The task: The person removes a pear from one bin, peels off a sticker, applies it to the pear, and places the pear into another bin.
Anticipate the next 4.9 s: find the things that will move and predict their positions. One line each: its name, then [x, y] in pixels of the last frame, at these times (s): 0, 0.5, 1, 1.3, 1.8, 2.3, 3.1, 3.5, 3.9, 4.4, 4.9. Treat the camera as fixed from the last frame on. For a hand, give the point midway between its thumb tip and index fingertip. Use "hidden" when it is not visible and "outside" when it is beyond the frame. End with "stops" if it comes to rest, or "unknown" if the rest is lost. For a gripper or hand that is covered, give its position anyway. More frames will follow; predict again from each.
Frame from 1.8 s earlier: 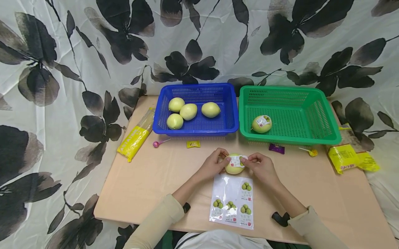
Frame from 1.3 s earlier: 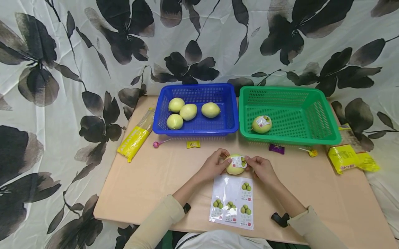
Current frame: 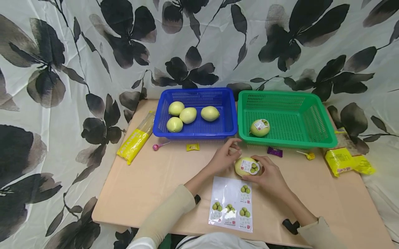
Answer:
yellow-green pear: [247, 167] [266, 152] [278, 123] [279, 125] [275, 132] [275, 132] stops
white pear-print sticker: [250, 167] [271, 151] [281, 120] [280, 122] [276, 129] [276, 130] [277, 133] stops
left hand: [241, 147] [249, 139] [249, 140] [249, 140] [248, 140] [248, 141] [248, 141] [229, 137] [188, 136] [173, 136] [173, 136]
right hand: [247, 169] [268, 153] [279, 123] [280, 125] [277, 132] [277, 132] [276, 134] [266, 128] [230, 115] [205, 112] [205, 120]

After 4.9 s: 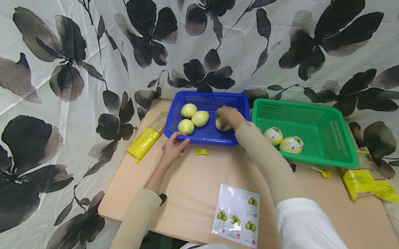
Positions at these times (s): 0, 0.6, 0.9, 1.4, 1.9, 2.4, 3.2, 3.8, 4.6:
yellow-green pear: [223, 124] [224, 125] [217, 123] [228, 136] [244, 164] [246, 168] [245, 169] [241, 170] [244, 173]
right hand: [218, 124] [221, 127] [214, 124] [226, 138] [242, 165] [244, 168] [242, 169] [242, 171] [245, 174]

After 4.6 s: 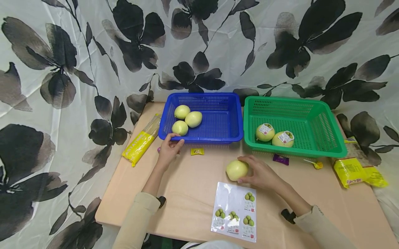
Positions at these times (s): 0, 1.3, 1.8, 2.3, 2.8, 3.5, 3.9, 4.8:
white pear-print sticker: [249, 201] [249, 201] [249, 201] [255, 201] [249, 174] [239, 167] [240, 167] [241, 170]
left hand: [180, 139] [220, 189] [221, 191] [220, 192] [223, 189] [232, 174] [233, 173] [233, 169]
right hand: [238, 171] [247, 198] [250, 196] [259, 194] [257, 173] [245, 166] stops

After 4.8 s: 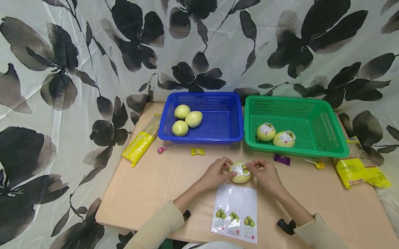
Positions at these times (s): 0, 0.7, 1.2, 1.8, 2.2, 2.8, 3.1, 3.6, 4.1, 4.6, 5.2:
yellow-green pear: [241, 173] [241, 175] [240, 174] [240, 174] [244, 175] [261, 170] [277, 153] [299, 129] [306, 134] [302, 141] [300, 142]
white pear-print sticker: [241, 170] [242, 174] [242, 173] [242, 172] [246, 174] [263, 170] [281, 151] [302, 125] [307, 130] [302, 139] [299, 139]
left hand: [234, 170] [233, 169] [233, 172] [233, 171] [238, 169] [254, 146] stops
right hand: [248, 167] [248, 166] [250, 168] [248, 171] [241, 176] [259, 172] [276, 154] [297, 129] [308, 136] [303, 144] [300, 144]

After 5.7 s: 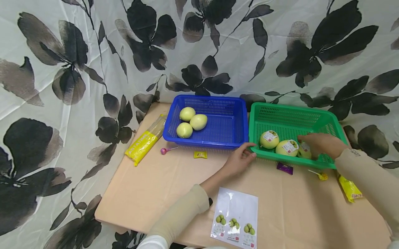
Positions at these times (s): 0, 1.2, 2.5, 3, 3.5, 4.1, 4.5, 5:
yellow-green pear: [198, 122] [198, 123] [203, 131] [206, 129] [219, 136] [242, 165] [243, 170] [241, 169]
left hand: [255, 150] [186, 141] stops
right hand: [308, 151] [198, 123] [199, 131] [203, 128] [216, 137] [241, 166] [241, 171] [239, 169]

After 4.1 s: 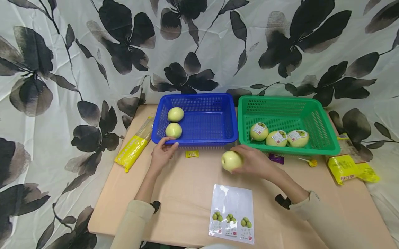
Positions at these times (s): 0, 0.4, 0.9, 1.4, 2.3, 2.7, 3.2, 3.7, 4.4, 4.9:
left hand: [175, 142] [174, 142] [174, 141] [174, 141] [175, 143] [211, 185] [214, 190] stops
right hand: [230, 162] [232, 167] [229, 165] [227, 165] [226, 173] [218, 204] [217, 217] [217, 217] [221, 222] [221, 217]

